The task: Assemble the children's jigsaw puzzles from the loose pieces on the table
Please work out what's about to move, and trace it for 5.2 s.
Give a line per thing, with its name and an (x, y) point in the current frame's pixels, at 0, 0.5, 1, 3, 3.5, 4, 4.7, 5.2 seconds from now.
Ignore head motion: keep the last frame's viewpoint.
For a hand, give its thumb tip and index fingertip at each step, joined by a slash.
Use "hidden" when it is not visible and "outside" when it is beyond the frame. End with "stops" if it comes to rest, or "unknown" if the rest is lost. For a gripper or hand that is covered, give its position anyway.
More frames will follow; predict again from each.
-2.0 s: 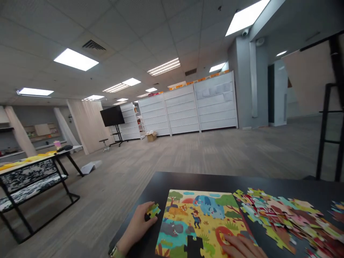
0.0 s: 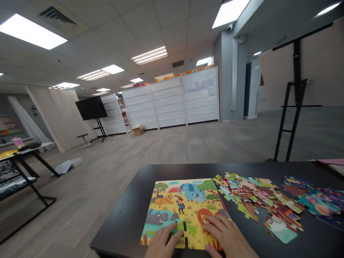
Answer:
safari animal jigsaw puzzle: (184, 211) (184, 211) (184, 211) (159, 190) (141, 193) (142, 191) (149, 177) (149, 177)
pile of farm puzzle pieces: (258, 201) (258, 201) (258, 201) (258, 201) (258, 201) (258, 201) (239, 194) (225, 190)

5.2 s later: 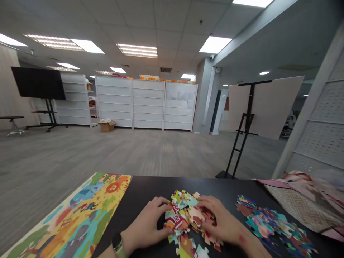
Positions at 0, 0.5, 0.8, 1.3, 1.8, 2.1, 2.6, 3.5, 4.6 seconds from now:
pile of farm puzzle pieces: (189, 219) (188, 216) (190, 215) (190, 216) (187, 210) stops
puzzle piece with barn window and green tabs: (175, 217) (175, 232) (167, 225) (144, 215) (148, 218) (148, 216) stops
puzzle piece with barn roof peak: hidden hidden hidden (163, 232) (165, 235) (176, 233) (157, 244) (151, 200) (150, 202)
left hand: (171, 236)/(176, 212) (174, 242)/(173, 239) (170, 239)/(173, 221) (139, 234)/(147, 209) (143, 235)/(156, 207) (146, 225)/(155, 210) (147, 220)/(152, 212) (149, 203)/(152, 195) (150, 206)/(153, 199)
right hand: (205, 222)/(196, 206) (201, 228)/(191, 218) outside/(195, 243) (179, 217)/(167, 207) (174, 247)/(167, 225) (186, 244)/(177, 229) outside/(166, 224) (182, 236)/(172, 225) (180, 235)/(172, 225)

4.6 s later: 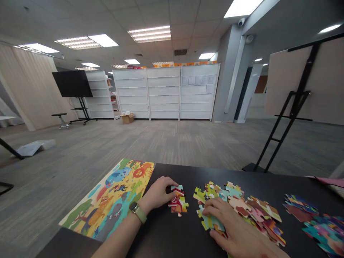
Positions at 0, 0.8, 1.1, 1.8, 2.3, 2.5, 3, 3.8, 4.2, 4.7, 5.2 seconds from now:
puzzle piece with barn window and green tabs: (178, 205) (185, 231) (190, 230) (187, 244) (190, 248) stops
puzzle piece with barn roof peak: (177, 191) (179, 206) (168, 214) (173, 214) (174, 207) (174, 207) (174, 207) (174, 207) (174, 207) (170, 203) (171, 206)
puzzle piece with red barn door: hidden (221, 208) (221, 208) (221, 208) (221, 208) (227, 215) (226, 206) (185, 194) (154, 227) stops
pale blue sky puzzle piece: hidden hidden hidden hidden (214, 222) (214, 222) (214, 222) (202, 220) (202, 215) (185, 204) (186, 206)
left hand: (176, 196)/(179, 189) (180, 204)/(184, 199) (169, 214)/(172, 209) (173, 212)/(178, 208) (172, 205)/(176, 203) (172, 204)/(177, 204) (174, 196)/(177, 195) (184, 193)/(187, 186) (155, 220)/(155, 214) (176, 218)/(179, 202) (175, 217)/(183, 211)
right hand: (215, 232)/(204, 219) (195, 238)/(187, 232) (197, 238)/(191, 231) (194, 255)/(185, 251) (233, 210)/(223, 210) (233, 226)/(227, 224) (231, 212)/(216, 198) (201, 224)/(194, 200) (205, 219)/(194, 202) (187, 202)/(181, 199) (187, 202)/(184, 202)

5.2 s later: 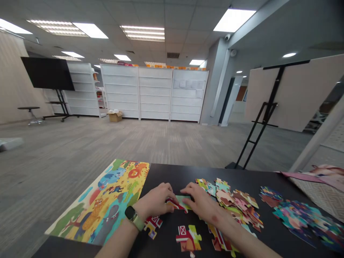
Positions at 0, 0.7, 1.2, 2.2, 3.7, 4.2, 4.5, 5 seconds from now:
puzzle piece with barn window and green tabs: (188, 239) (183, 219) (181, 221) (194, 229) stops
puzzle piece with barn roof peak: (172, 203) (170, 208) (172, 206) (180, 214) (177, 212) stops
puzzle piece with red barn door: (153, 225) (153, 225) (153, 225) (153, 225) outside outside outside outside
pale blue sky puzzle piece: (183, 202) (189, 210) stops
red, yellow and brown puzzle piece: hidden hidden hidden (223, 240) outside outside outside outside
left hand: (174, 213)/(181, 207) (171, 215)/(178, 208) (178, 212)/(179, 211) (181, 213)/(184, 209) outside outside outside outside
right hand: (185, 198)/(181, 198) (192, 231)/(183, 233) (195, 234)/(189, 236) (240, 251)/(227, 228) outside outside outside outside

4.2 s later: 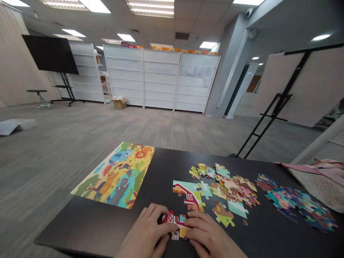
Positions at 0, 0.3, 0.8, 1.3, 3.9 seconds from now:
puzzle piece with barn window and green tabs: (193, 201) (193, 201) (193, 201) (193, 201) (198, 220)
puzzle piece with barn roof peak: (179, 187) (179, 187) (179, 187) (179, 187) (181, 201)
pale blue sky puzzle piece: (191, 187) (191, 187) (191, 187) (191, 187) (197, 203)
left hand: (163, 235)/(180, 231) (162, 236)/(181, 229) (162, 230)/(177, 228) (177, 226)/(185, 219) (196, 223)/(199, 203)
right hand: (195, 241)/(179, 239) (195, 247)/(179, 247) (200, 235)/(183, 226) (203, 214)/(197, 210) (268, 233)/(265, 222)

